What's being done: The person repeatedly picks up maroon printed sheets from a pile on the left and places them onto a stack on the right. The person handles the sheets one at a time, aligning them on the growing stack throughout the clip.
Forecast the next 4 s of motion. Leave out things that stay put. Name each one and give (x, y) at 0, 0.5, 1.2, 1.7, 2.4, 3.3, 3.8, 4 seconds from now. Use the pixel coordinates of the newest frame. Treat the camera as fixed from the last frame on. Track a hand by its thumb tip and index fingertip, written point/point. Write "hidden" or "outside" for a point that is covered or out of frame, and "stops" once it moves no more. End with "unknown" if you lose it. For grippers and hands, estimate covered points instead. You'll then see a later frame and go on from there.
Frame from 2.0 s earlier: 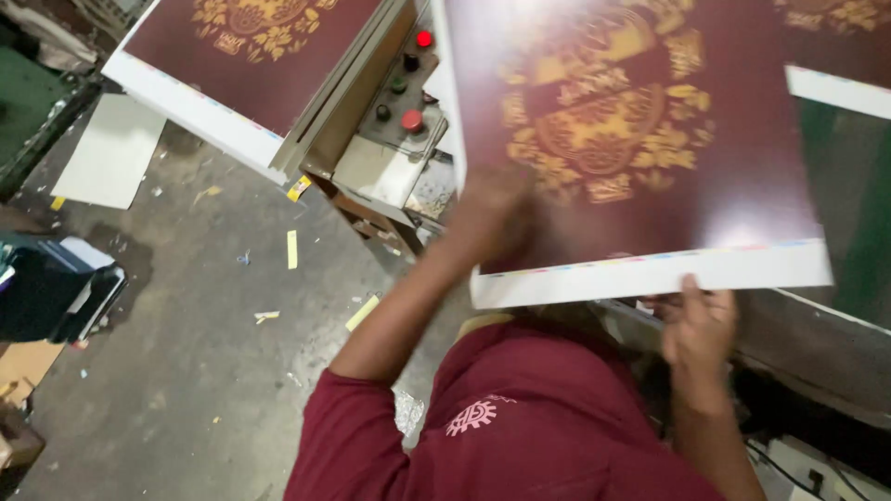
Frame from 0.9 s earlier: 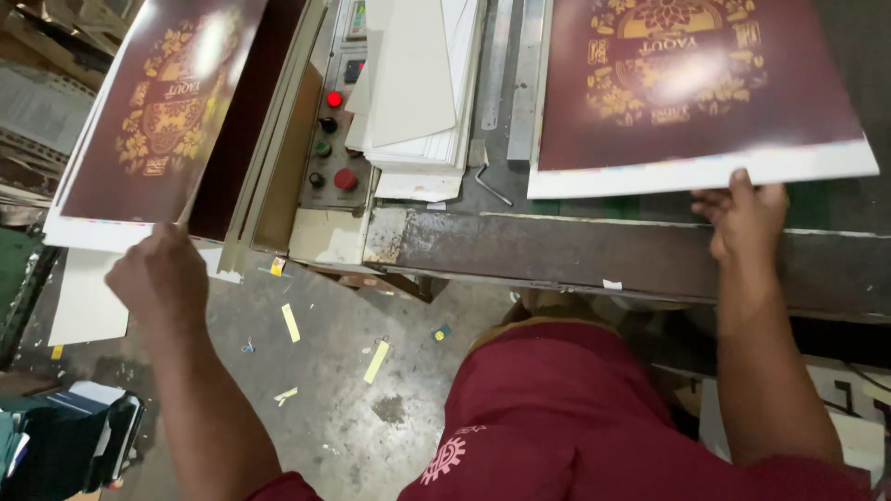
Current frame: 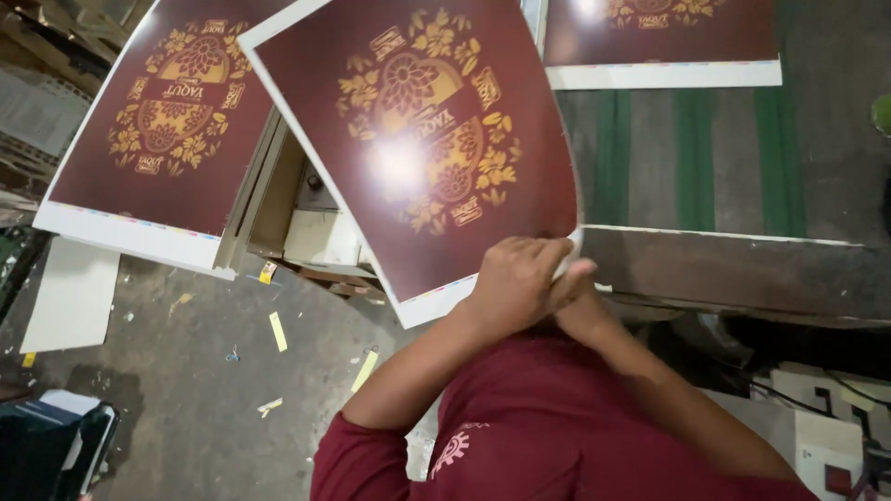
maroon printed sheet: (425, 125) (591, 109) (676, 102) (675, 47) (671, 17) hidden hidden hidden
maroon printed sheet: (174, 100) (174, 100) (197, 79) (185, 83) (370, 142) (641, 110) (662, 96) (634, 80)
maroon printed sheet: hidden hidden hidden hidden (177, 82) (177, 82) (193, 75) (192, 58)
left hand: (577, 256)/(559, 252) (291, 191)/(286, 185) (194, 229)/(191, 239) (189, 235)/(186, 252) (535, 232)/(519, 241) (251, 208)/(203, 197) (228, 223)/(203, 228) (216, 231)/(207, 234)
right hand: (542, 287)/(539, 272) (706, 254)/(712, 238) (748, 245)/(757, 231) (725, 137)/(722, 131) (504, 307)/(500, 266) (754, 258)/(754, 253) (756, 247)/(765, 230) (731, 210)/(737, 199)

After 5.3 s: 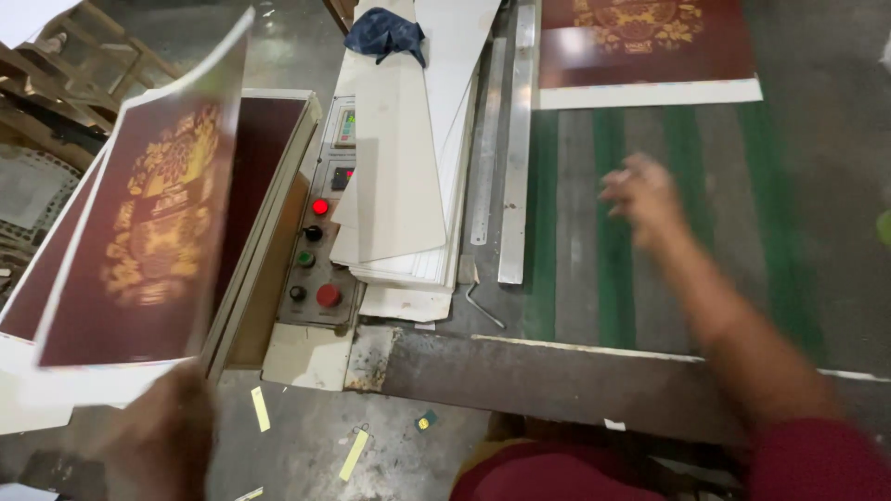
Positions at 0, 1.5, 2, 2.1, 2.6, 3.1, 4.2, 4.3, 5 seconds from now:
maroon printed sheet: (160, 209) (657, 106) (656, 77) (656, 77) hidden hidden hidden hidden hidden
maroon printed sheet: hidden (188, 230) (259, 250) (299, 265) (540, 253) (554, 220) (650, 80) (646, 63) (626, 21)
maroon printed sheet: hidden hidden (100, 295) (100, 295) hidden hidden (153, 236) (149, 249) (168, 202)
left hand: (197, 369)/(198, 376) (195, 391)/(182, 389) (363, 341)/(365, 343) (438, 338)/(437, 345) (332, 295)/(324, 284) (142, 363)/(124, 362) (162, 417)/(144, 421) (154, 450)/(145, 442) (241, 349)/(249, 337)
right hand: (621, 177)/(631, 159) (727, 165)/(718, 162) (583, 286)/(580, 267) (524, 345)/(514, 319) (638, 295)/(625, 280) (692, 268)/(676, 256) (726, 163)/(732, 151) (719, 121)/(718, 118) (592, 158)/(592, 144)

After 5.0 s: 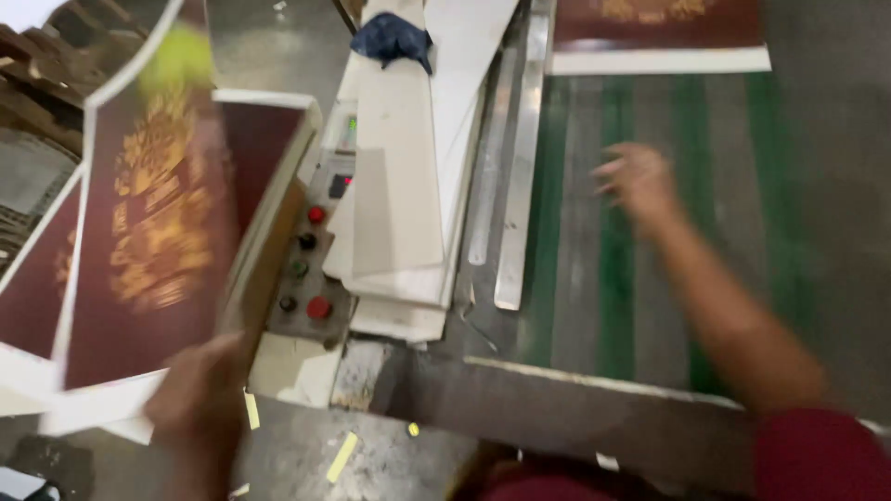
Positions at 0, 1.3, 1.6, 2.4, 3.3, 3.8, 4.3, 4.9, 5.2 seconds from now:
maroon printed sheet: (153, 206) (663, 83) (654, 51) hidden hidden hidden hidden hidden hidden
maroon printed sheet: hidden (165, 237) (187, 242) (652, 225) (655, 163) (655, 163) hidden hidden hidden
maroon printed sheet: hidden hidden hidden (196, 251) (196, 264) (298, 272) (581, 212) (659, 201) (647, 166)
maroon printed sheet: hidden hidden hidden hidden hidden (166, 309) (166, 309) (224, 267) (210, 293)
left hand: (224, 365)/(233, 352) (159, 438)/(148, 441) (187, 389)/(188, 388) (313, 329)/(295, 316) (245, 402)/(230, 411) (462, 348)/(462, 340) (370, 385)/(338, 340) (270, 393)/(265, 385) (279, 386)/(264, 402)
right hand: (607, 173)/(609, 156) (728, 162)/(722, 161) (646, 232)/(657, 219) (711, 357)/(713, 345) (687, 266)/(693, 257) (511, 394)/(503, 349) (671, 357)/(671, 345) (730, 332)/(738, 319) (710, 266)/(704, 260)

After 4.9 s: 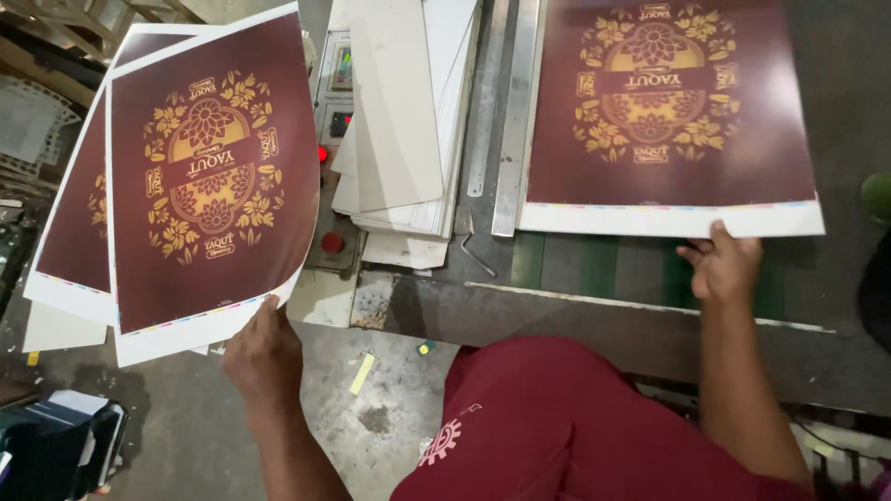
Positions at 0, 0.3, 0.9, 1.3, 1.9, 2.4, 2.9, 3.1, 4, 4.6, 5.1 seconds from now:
maroon printed sheet: (654, 86) (642, 51) outside outside hidden hidden hidden hidden hidden hidden hidden
maroon printed sheet: (212, 167) (202, 188) (72, 136) (384, 196) (663, 113) (654, 49) (610, 12) (610, 12) hidden hidden hidden
maroon printed sheet: hidden hidden (83, 312) (83, 312) (210, 160) (208, 179) (310, 194) (369, 188) (673, 150) (658, 67) (658, 67)
maroon printed sheet: (81, 202) (81, 202) (81, 202) (81, 202) (81, 202) (81, 202) (81, 202) (81, 202) (165, 169) (159, 183) (379, 182)
left hand: (278, 305)/(272, 298) (286, 297)/(274, 312) (319, 258)/(308, 260) (529, 296)/(517, 265) (325, 289)/(296, 264) (298, 283)/(292, 276) (471, 275)/(459, 261) (523, 300)/(509, 274) (223, 303)/(204, 304) (187, 303)/(182, 325) (520, 233)/(522, 229)
right hand: (718, 220)/(726, 207) (702, 158)/(696, 154) (554, 227)/(546, 204) (573, 226)/(560, 218) (766, 255)/(771, 240) (734, 161)/(735, 151) (532, 264)/(520, 240) (539, 248)/(528, 238) (750, 310)/(770, 294) (709, 219)/(707, 210) (528, 285)/(523, 256)

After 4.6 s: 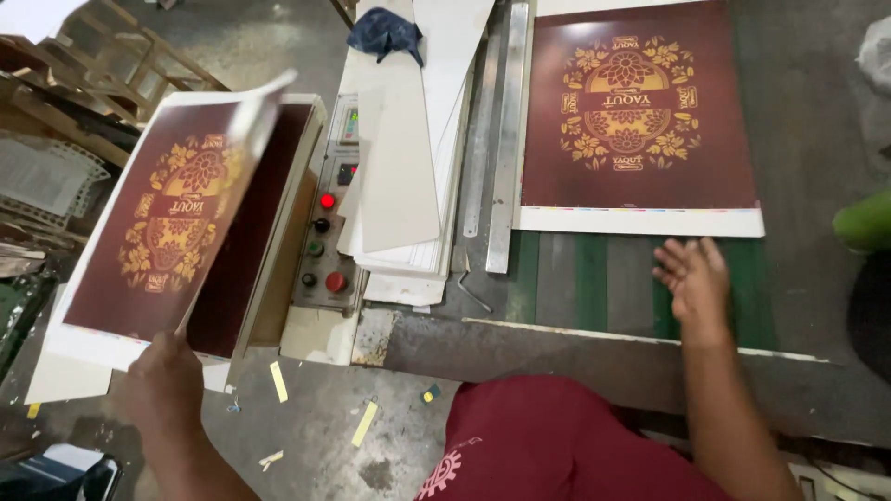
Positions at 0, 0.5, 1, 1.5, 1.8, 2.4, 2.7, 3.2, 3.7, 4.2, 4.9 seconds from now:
maroon printed sheet: (174, 216) (363, 205) (561, 165) (608, 180) (627, 168) (502, 106) (502, 106) (502, 106) hidden hidden hidden
maroon printed sheet: hidden (158, 214) (158, 214) (172, 214) (190, 221) (296, 247) (359, 224) (598, 190) (657, 177) (621, 114) (472, 75)
maroon printed sheet: hidden hidden hidden hidden hidden (102, 260) (102, 260) (102, 260) (176, 201) (145, 222) (277, 236)
left hand: (192, 331)/(187, 354) (505, 254)/(507, 251) (251, 316)/(199, 318) (238, 357)/(199, 357) (207, 358)/(201, 364) (469, 294)/(460, 305) (442, 334)/(428, 306) (246, 362)/(208, 361) (202, 337)/(200, 358) (212, 329)/(212, 345) (407, 364)/(398, 333)
right hand: (691, 240)/(690, 232) (521, 308)/(515, 280) (679, 297)/(685, 285) (705, 315)/(716, 302) (703, 287)/(706, 278) (494, 349)/(491, 310) (543, 308)/(538, 301) (711, 337)/(718, 321) (750, 335)/(762, 318) (703, 249)/(701, 243) (504, 302)/(500, 298)

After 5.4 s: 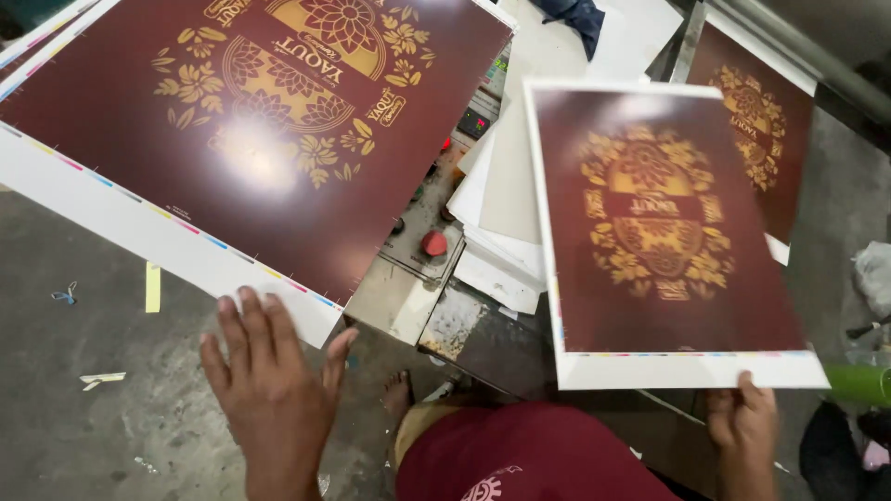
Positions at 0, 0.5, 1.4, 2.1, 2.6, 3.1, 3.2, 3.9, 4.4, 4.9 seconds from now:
maroon printed sheet: (654, 213) (724, 268) (785, 193) outside hidden hidden hidden hidden hidden hidden
maroon printed sheet: (292, 77) (334, 87) (395, 111) (620, 234) (744, 264) (772, 280) (773, 269) (860, 233) (860, 233) hidden
maroon printed sheet: hidden hidden hidden (447, 160) (447, 160) (443, 131) (449, 135) (739, 336) (673, 244) (754, 319)
left hand: (342, 326)/(279, 298) (301, 312)/(288, 319) (317, 283)/(294, 298) (692, 393)/(680, 386) (402, 296)/(364, 276) (324, 303)/(309, 310) (323, 294)/(311, 306) (653, 363)/(641, 363) (542, 314)/(555, 297) (344, 305)/(295, 286)
right hand: (746, 373)/(740, 369) (776, 429)/(780, 415) (788, 304)/(781, 295) (598, 369)/(591, 355) (744, 421)/(759, 411) (757, 416)/(766, 405) (761, 395)/(765, 384) (611, 384)/(608, 353) (679, 386)/(679, 375) (752, 470)/(765, 458)

